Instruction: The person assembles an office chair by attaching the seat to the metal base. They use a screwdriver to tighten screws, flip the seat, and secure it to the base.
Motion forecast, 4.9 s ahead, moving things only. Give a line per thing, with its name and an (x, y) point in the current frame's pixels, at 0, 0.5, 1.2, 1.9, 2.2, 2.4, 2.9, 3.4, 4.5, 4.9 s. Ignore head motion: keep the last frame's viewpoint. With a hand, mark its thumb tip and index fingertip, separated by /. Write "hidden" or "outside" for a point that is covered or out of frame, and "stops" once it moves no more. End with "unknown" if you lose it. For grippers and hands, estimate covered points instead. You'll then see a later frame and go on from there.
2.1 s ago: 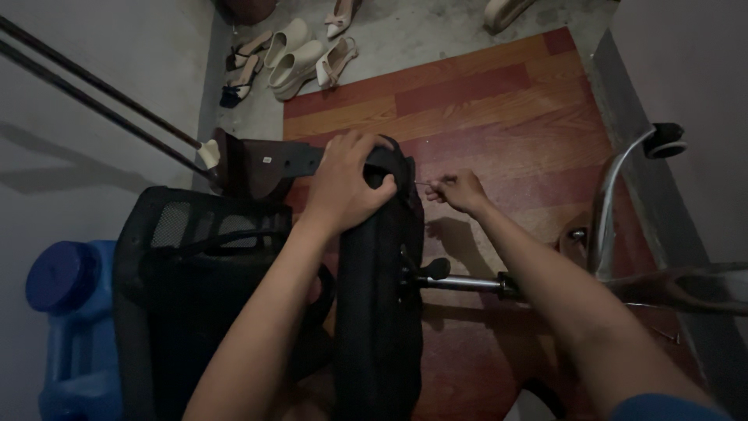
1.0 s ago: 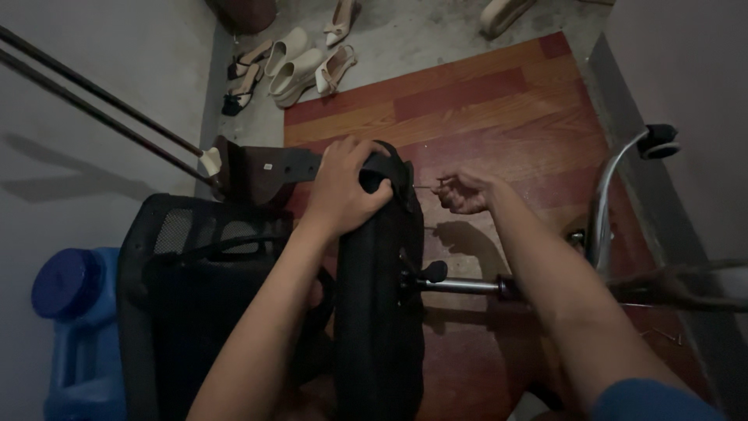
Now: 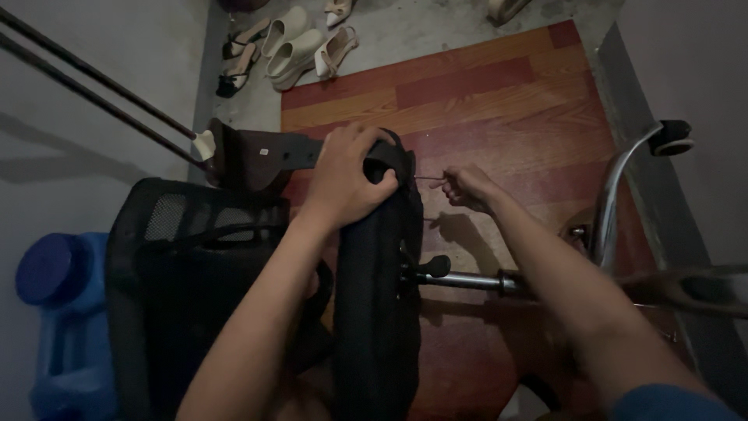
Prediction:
right hand: (448, 169)/(435, 185) (439, 170)/(448, 180) (440, 174)/(448, 184) (434, 173)/(446, 179) (440, 172)/(450, 182) (434, 177)/(444, 182) (436, 184)/(438, 184) (441, 178)/(435, 188) (438, 171)/(436, 171) (444, 168)/(439, 173)

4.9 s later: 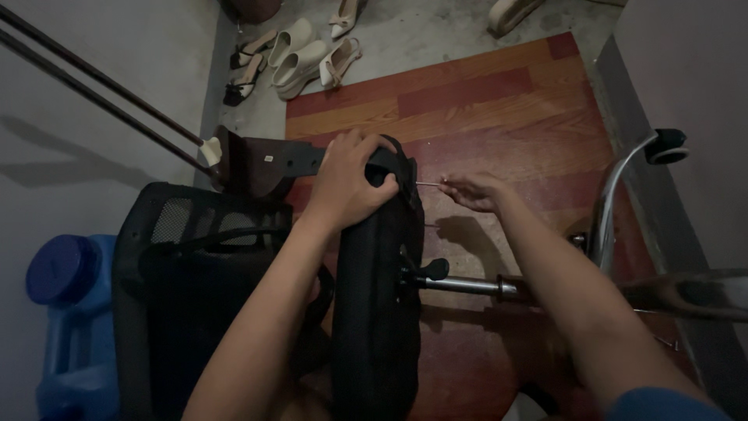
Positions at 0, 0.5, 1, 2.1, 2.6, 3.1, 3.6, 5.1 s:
right hand: (446, 175)/(442, 180) (439, 194)/(443, 192) (446, 175)/(443, 184) (449, 171)/(441, 179) (447, 191)/(448, 186) (445, 181)/(442, 188) (446, 184)/(446, 196) (441, 189)/(447, 184)

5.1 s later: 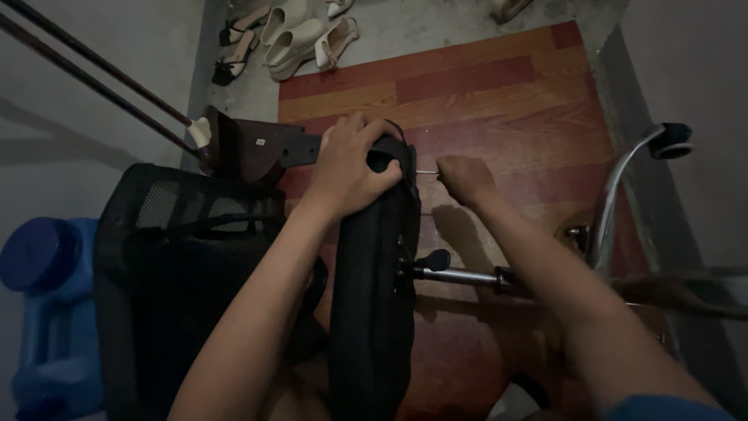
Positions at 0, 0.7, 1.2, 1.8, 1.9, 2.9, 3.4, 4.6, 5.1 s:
left hand: (396, 167)/(393, 139) (394, 165)/(390, 137) (393, 165)/(389, 137) (396, 166)/(392, 138) (395, 165)/(392, 139) (390, 167)/(388, 137) (391, 166)/(386, 141) (392, 171)/(395, 157) (390, 169)/(392, 159)
right hand: (437, 176)/(443, 171) (443, 168)/(442, 176) (448, 159)/(434, 167) (441, 177)/(438, 174) (441, 176)/(440, 174) (436, 170)/(433, 177) (440, 173)/(427, 171) (436, 168)/(433, 179) (437, 166)/(438, 167)

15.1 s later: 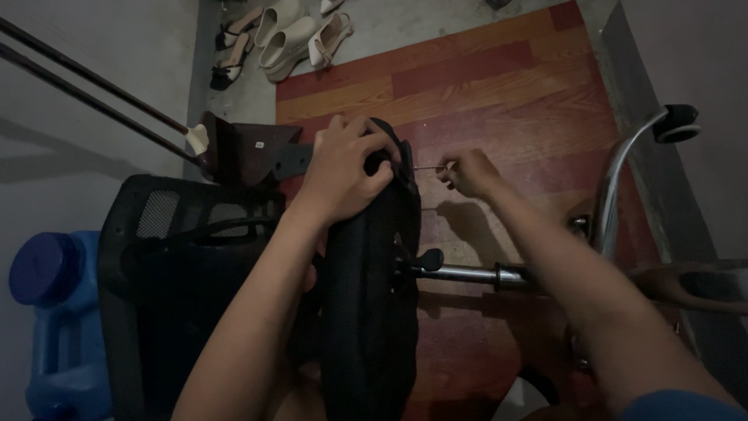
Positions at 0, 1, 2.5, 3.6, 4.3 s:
right hand: (441, 174)/(438, 174) (441, 162)/(434, 169) (414, 165)/(417, 168) (421, 169)/(424, 169) (425, 166)/(427, 173)

